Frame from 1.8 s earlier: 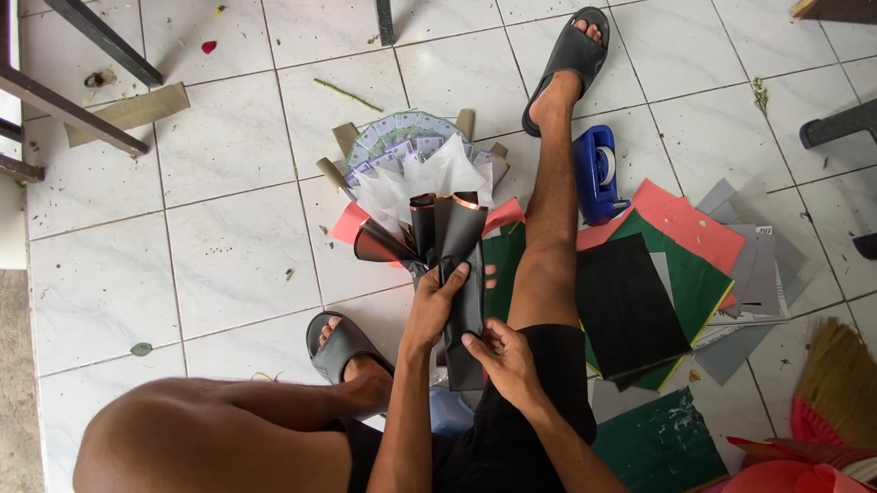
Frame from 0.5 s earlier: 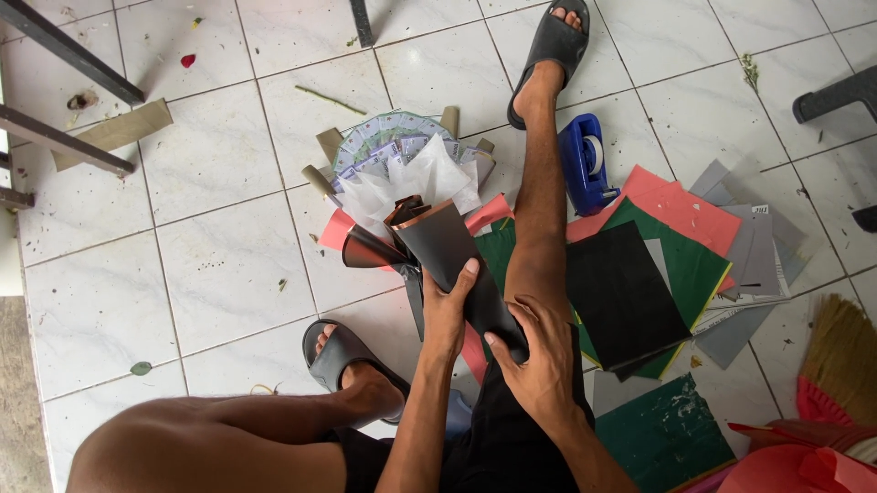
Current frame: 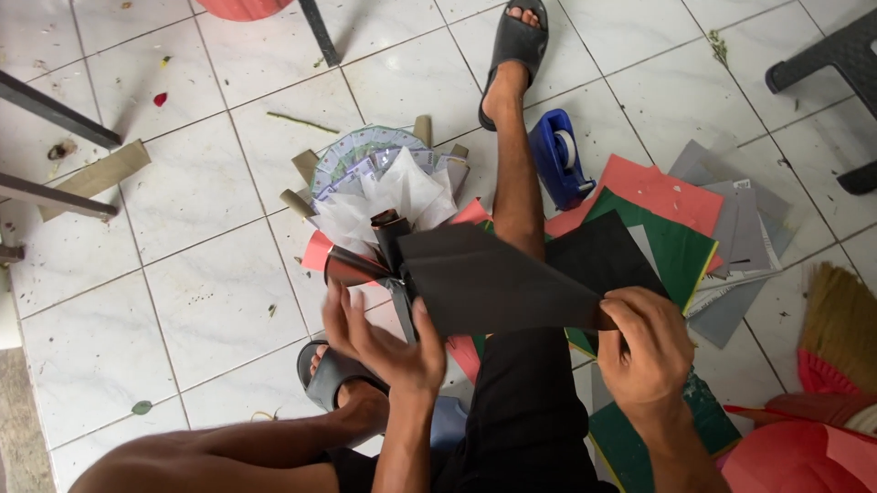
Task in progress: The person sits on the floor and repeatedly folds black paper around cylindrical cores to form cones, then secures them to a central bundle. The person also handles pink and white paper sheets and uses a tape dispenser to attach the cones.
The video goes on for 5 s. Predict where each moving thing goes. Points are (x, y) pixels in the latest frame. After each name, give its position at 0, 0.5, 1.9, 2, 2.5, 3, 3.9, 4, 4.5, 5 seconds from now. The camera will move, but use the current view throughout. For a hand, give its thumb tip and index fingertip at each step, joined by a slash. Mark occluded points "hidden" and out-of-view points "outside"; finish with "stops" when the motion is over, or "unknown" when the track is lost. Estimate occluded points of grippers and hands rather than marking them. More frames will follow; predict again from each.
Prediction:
black wrapping paper with copper edge: (491, 283) (516, 292) (520, 302) (522, 302) (542, 280) (514, 284) (517, 291) (534, 303) (530, 313) (537, 314)
left hand: (413, 303)/(354, 296) (504, 332)/(517, 325) (497, 325)/(504, 327) (503, 322)/(506, 322) (499, 314)/(511, 314) (521, 330)/(523, 331) (523, 330)/(534, 329) (517, 335)/(538, 323) (529, 323)/(528, 313) (528, 311)/(528, 307)
right hand: (606, 306)/(604, 304) (562, 355)/(551, 343) (588, 342)/(578, 329) (587, 338)/(582, 323) (566, 317)/(558, 301) (565, 347)/(564, 345) (561, 353)/(551, 339) (563, 362)/(557, 347) (574, 357)/(573, 348) (584, 370)/(580, 347)

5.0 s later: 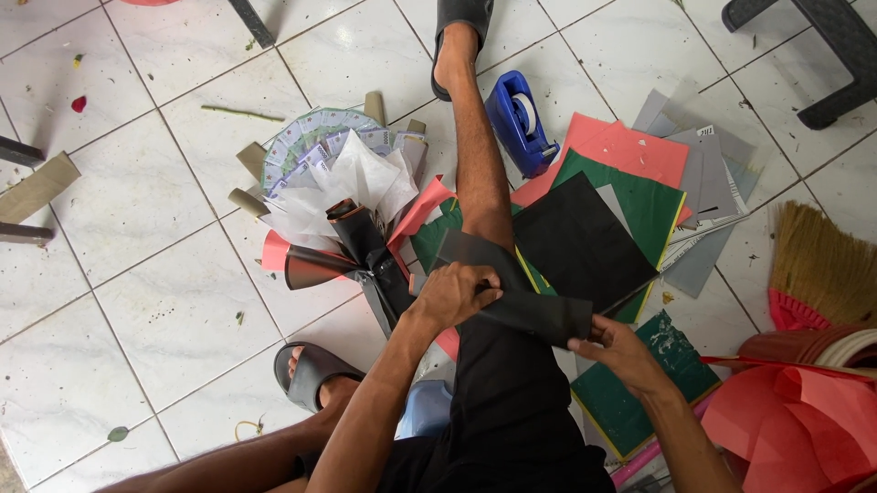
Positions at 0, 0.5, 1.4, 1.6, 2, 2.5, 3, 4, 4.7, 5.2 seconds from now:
black wrapping paper with copper edge: (510, 293) (504, 275) (516, 275) (517, 281) (509, 286) (508, 291) (508, 287) (502, 290) (506, 282) (527, 311)
left hand: (500, 292)/(499, 288) (441, 274)/(426, 238) (443, 265)/(442, 269) (438, 280)/(440, 289) (432, 292)/(427, 289) (426, 293)/(414, 269) (515, 329)/(523, 312) (493, 321)/(513, 314) (493, 298)/(499, 293) (506, 307)/(514, 285)
right hand: (562, 344)/(557, 321) (581, 328)/(582, 325) (599, 317)/(599, 317) (592, 318)/(596, 324) (585, 320)/(595, 323) (580, 337)/(597, 313) (584, 335)/(599, 312) (544, 315)/(522, 295) (545, 305)/(534, 295) (561, 296)/(539, 288)

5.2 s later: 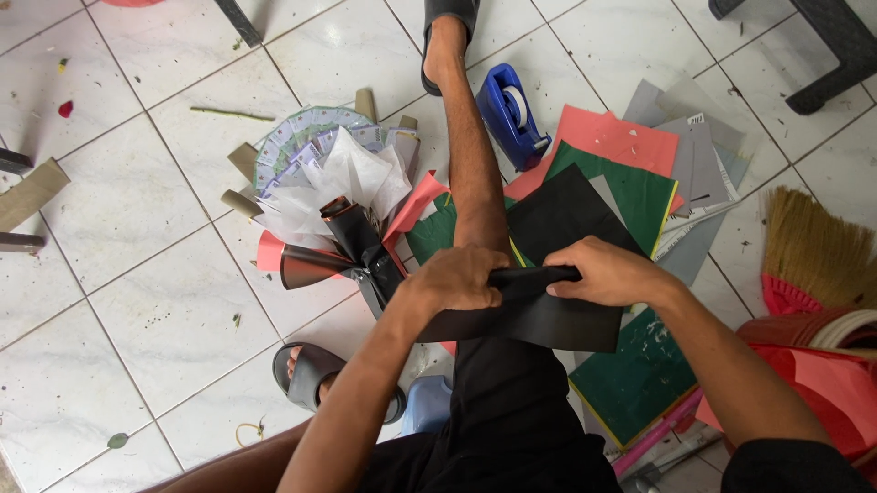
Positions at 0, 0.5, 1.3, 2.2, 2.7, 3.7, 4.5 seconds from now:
black wrapping paper with copper edge: (521, 301) (504, 308) (501, 316) (394, 289) (381, 289) (334, 279) (345, 264)
left hand: (500, 298)/(508, 276) (482, 287)/(494, 283) (481, 321)/(496, 313) (391, 283)/(385, 283) (385, 275)/(392, 280) (342, 288)/(336, 285) (356, 277)/(349, 276)
right hand: (555, 285)/(532, 278) (538, 296)/(533, 288) (535, 321)/(539, 302) (431, 342)/(437, 338) (416, 346)/(422, 346) (366, 297)/(370, 290) (368, 268)/(373, 263)

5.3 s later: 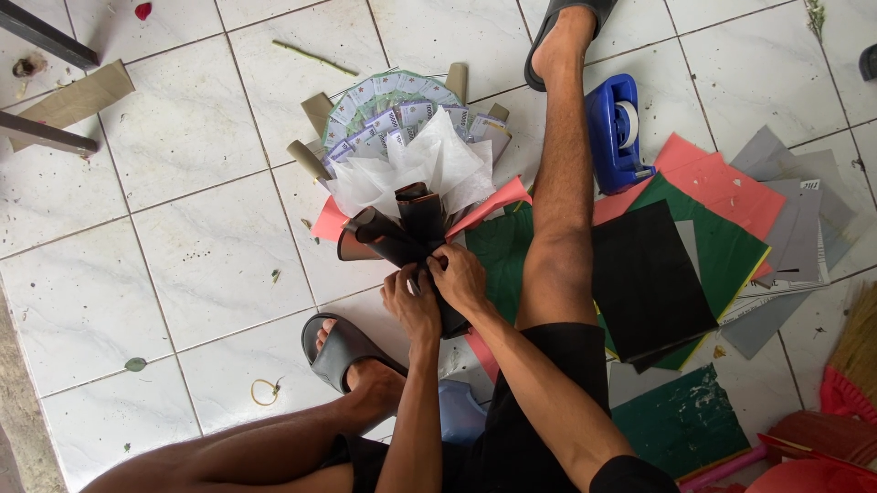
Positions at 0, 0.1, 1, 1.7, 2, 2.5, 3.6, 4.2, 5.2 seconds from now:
black wrapping paper with copper edge: (403, 252) (403, 251) (382, 248) stops
left hand: (423, 273)/(415, 267) (429, 272)/(419, 263) (416, 271)/(401, 265) (412, 265)/(397, 264) (408, 271)/(397, 267) (406, 272)/(391, 267) (399, 268)/(394, 267) (411, 269)/(394, 268) (410, 261)/(394, 267)
right hand: (430, 258)/(433, 256) (431, 258)/(434, 256) (433, 263)/(435, 264) (385, 258)/(401, 228) (377, 233)/(384, 225) (371, 221)/(382, 219) (370, 220)/(387, 222) (369, 228)/(387, 219) (638, 152)/(640, 154)

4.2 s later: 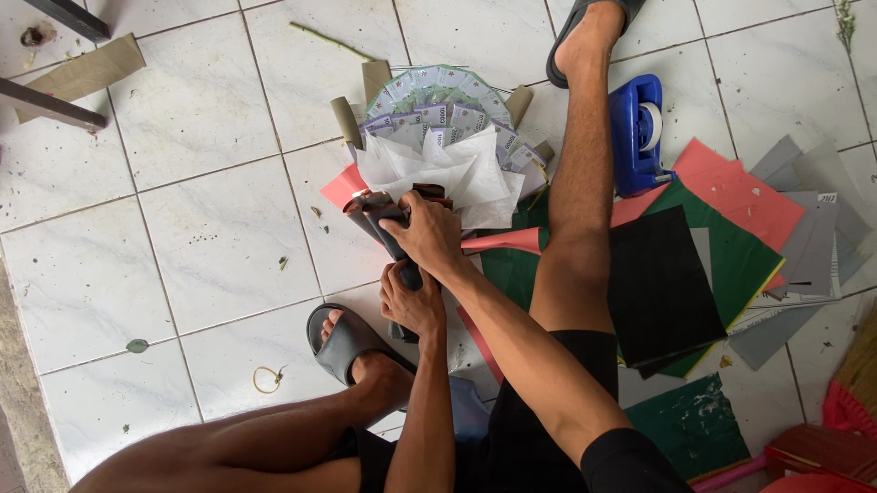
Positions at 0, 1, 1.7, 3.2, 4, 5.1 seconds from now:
black wrapping paper with copper edge: (399, 252) (398, 245) (400, 246) (398, 246) (410, 266) (404, 262)
right hand: (385, 222)/(404, 213) (660, 157)/(661, 158) (661, 201)/(665, 199) (431, 257)/(436, 267) (444, 254)/(451, 269) (449, 303)/(440, 267)

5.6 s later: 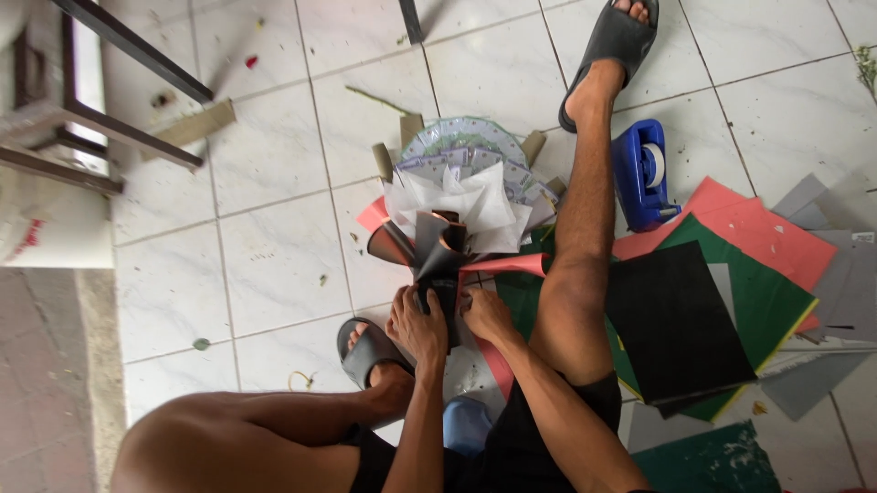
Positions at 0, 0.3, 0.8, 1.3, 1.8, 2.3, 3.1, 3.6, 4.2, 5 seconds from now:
left hand: (428, 293)/(418, 288) (428, 301)/(416, 290) (428, 302)/(416, 287) (430, 293)/(421, 287) (437, 289)/(417, 285) (440, 286)/(417, 280) stops
right hand: (464, 312)/(466, 293) (458, 281)/(456, 273) (416, 254)/(427, 217) (413, 235)/(413, 233) (416, 222)/(414, 221) (413, 226)/(409, 221) (583, 212)/(588, 205) (659, 196)/(662, 199) (670, 220)/(668, 223) (511, 262)/(503, 254)

